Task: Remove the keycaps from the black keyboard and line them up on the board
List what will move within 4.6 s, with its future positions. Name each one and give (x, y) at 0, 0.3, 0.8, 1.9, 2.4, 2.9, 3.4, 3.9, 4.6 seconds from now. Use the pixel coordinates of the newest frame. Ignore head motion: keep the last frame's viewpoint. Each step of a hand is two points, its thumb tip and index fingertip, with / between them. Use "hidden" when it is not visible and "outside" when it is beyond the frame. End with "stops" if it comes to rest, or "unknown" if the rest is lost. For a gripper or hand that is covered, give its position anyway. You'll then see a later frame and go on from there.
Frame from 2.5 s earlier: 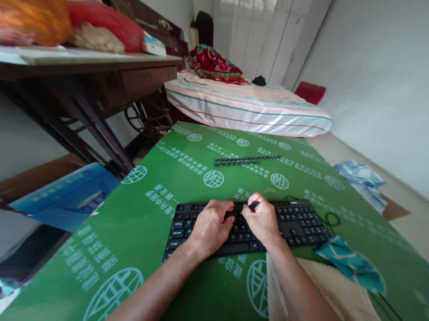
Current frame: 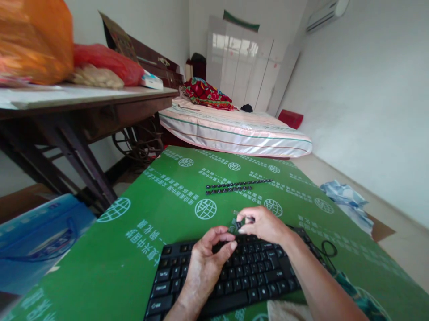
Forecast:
black-handled wire keycap puller: (241, 224) (260, 187) (258, 185) (257, 185) (260, 184) (267, 185) (261, 235) (252, 236) (254, 237)
black keycap: (238, 224) (257, 187) (253, 186) (254, 187) stops
left hand: (234, 243)/(229, 233) (232, 247)/(230, 238) (233, 252)/(235, 249) (233, 251)/(235, 243) (232, 250)/(235, 249) (231, 242)/(232, 237) (233, 244)/(233, 238) (234, 245)/(235, 239) (235, 247)/(237, 242)
right hand: (242, 227)/(239, 225) (258, 193)/(256, 190) (255, 191)/(254, 186) (255, 191)/(253, 186) (256, 190)/(255, 183) (262, 189)/(258, 197) (248, 242)/(249, 243) (240, 248)/(244, 250) (241, 244)/(245, 249)

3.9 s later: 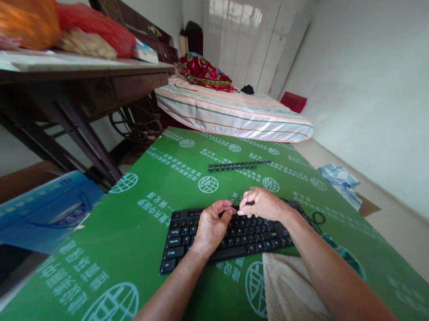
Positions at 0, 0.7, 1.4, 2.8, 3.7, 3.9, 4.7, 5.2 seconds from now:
black-handled wire keycap puller: (249, 203) (250, 206) (250, 205) (259, 210) (249, 218) (243, 218) (261, 165) (259, 165)
black keycap: hidden hidden hidden (240, 213) (237, 204) (235, 204) (259, 165) (255, 166)
left hand: (233, 211)/(233, 207) (234, 212)/(235, 209) (234, 214)/(237, 210) (239, 216)/(245, 213) (238, 209)/(236, 207) (238, 208)/(235, 209) (237, 214)/(239, 209) (238, 215)/(239, 210)
right hand: (238, 212)/(241, 215) (239, 210)/(243, 215) (244, 209)/(246, 210) (246, 207)/(253, 213) (241, 211)/(233, 207) (239, 212)/(233, 210) (261, 169)/(258, 167) (258, 168)/(255, 167)

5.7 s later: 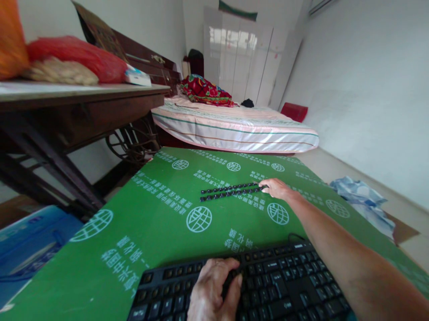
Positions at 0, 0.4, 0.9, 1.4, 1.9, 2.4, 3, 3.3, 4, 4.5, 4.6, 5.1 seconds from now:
black-handled wire keycap puller: (263, 187) (264, 187) (268, 182) (275, 196) (270, 254) (262, 254) (264, 254) (265, 256) (267, 259) (268, 262) (272, 260) (279, 267)
left hand: (237, 278)/(239, 267) (237, 277)/(239, 266) (236, 276)/(241, 268) (232, 272)/(240, 267) (232, 269)/(240, 266) (232, 271)/(241, 268) (234, 274)/(243, 272) (235, 276)/(243, 273) (245, 285)/(252, 270) (247, 273)/(259, 268) stops
right hand: (263, 192)/(259, 188) (263, 191)/(259, 188) (264, 182)/(266, 185) (262, 199)/(267, 207) (252, 266)/(258, 269) (254, 268)/(254, 276) (253, 265)/(255, 266) (256, 262)/(258, 266) (259, 263)/(261, 268) (260, 263)/(265, 270) (261, 263)/(267, 270) (260, 262)/(269, 274)

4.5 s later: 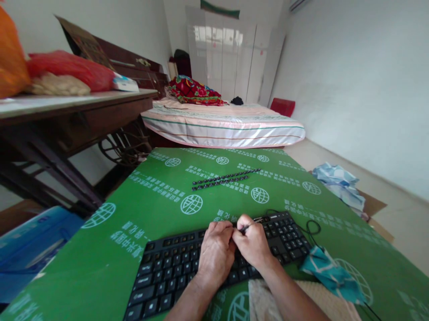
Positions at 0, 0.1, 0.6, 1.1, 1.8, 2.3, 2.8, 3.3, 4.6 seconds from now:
black-handled wire keycap puller: (244, 229) (247, 227) (250, 229) (237, 241) (237, 224) (255, 175) (253, 175) (253, 175) (259, 166)
black keycap: hidden hidden (231, 230) (226, 225) (226, 225) (252, 176) stops
left hand: (228, 239)/(238, 235) (230, 238)/(239, 235) (229, 236)/(236, 232) (227, 231)/(223, 228) (226, 230)/(224, 231) (226, 234)/(229, 233) (227, 234)/(230, 233) (228, 235)/(230, 233) (223, 230)/(227, 229)
right hand: (238, 231)/(241, 234) (239, 231)/(242, 234) (235, 227)/(243, 235) (237, 228)/(227, 223) (231, 228)/(227, 229) (254, 180)/(252, 178) (252, 179)/(249, 177) (251, 179)/(249, 177) (249, 168)/(259, 172)

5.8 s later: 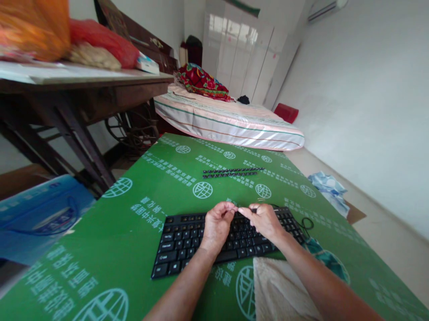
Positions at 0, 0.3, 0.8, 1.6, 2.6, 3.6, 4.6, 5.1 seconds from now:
black-handled wire keycap puller: (253, 210) (253, 210) (254, 209) (259, 211) (267, 211) (249, 208) (260, 171) (260, 171)
black keycap: hidden hidden hidden hidden (244, 212) (240, 211) (257, 173) (257, 173)
left hand: (235, 210)/(236, 210) (237, 211)/(237, 211) (239, 214)/(241, 215) (247, 223)/(249, 221) (243, 217)/(244, 208) (243, 214)/(238, 211) unknown
right hand: (241, 209)/(250, 220) (240, 211)/(249, 221) (246, 211)/(250, 214) (251, 211)/(253, 214) (254, 206)/(257, 213) (244, 212)/(241, 215) (259, 175)/(256, 173) (258, 175)/(256, 172)

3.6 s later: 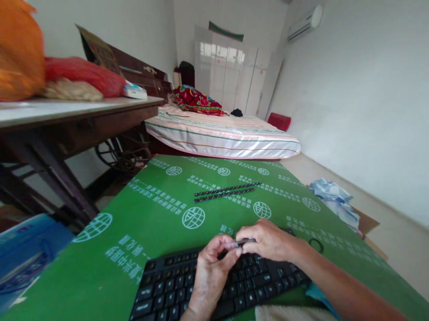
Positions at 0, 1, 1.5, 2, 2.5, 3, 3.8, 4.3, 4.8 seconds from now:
black-handled wire keycap puller: (247, 241) (259, 187) (259, 187) (260, 186) (276, 184) (267, 244) (267, 236) (265, 234) (274, 245)
black keycap: (238, 243) (256, 189) stops
right hand: (241, 248)/(238, 250) (258, 191)/(255, 189) (258, 191)/(255, 188) (257, 189)/(257, 187) (267, 184)/(271, 194) (267, 237)/(264, 242) (259, 238)/(260, 239) (258, 238)/(258, 241) (264, 243)/(264, 248)

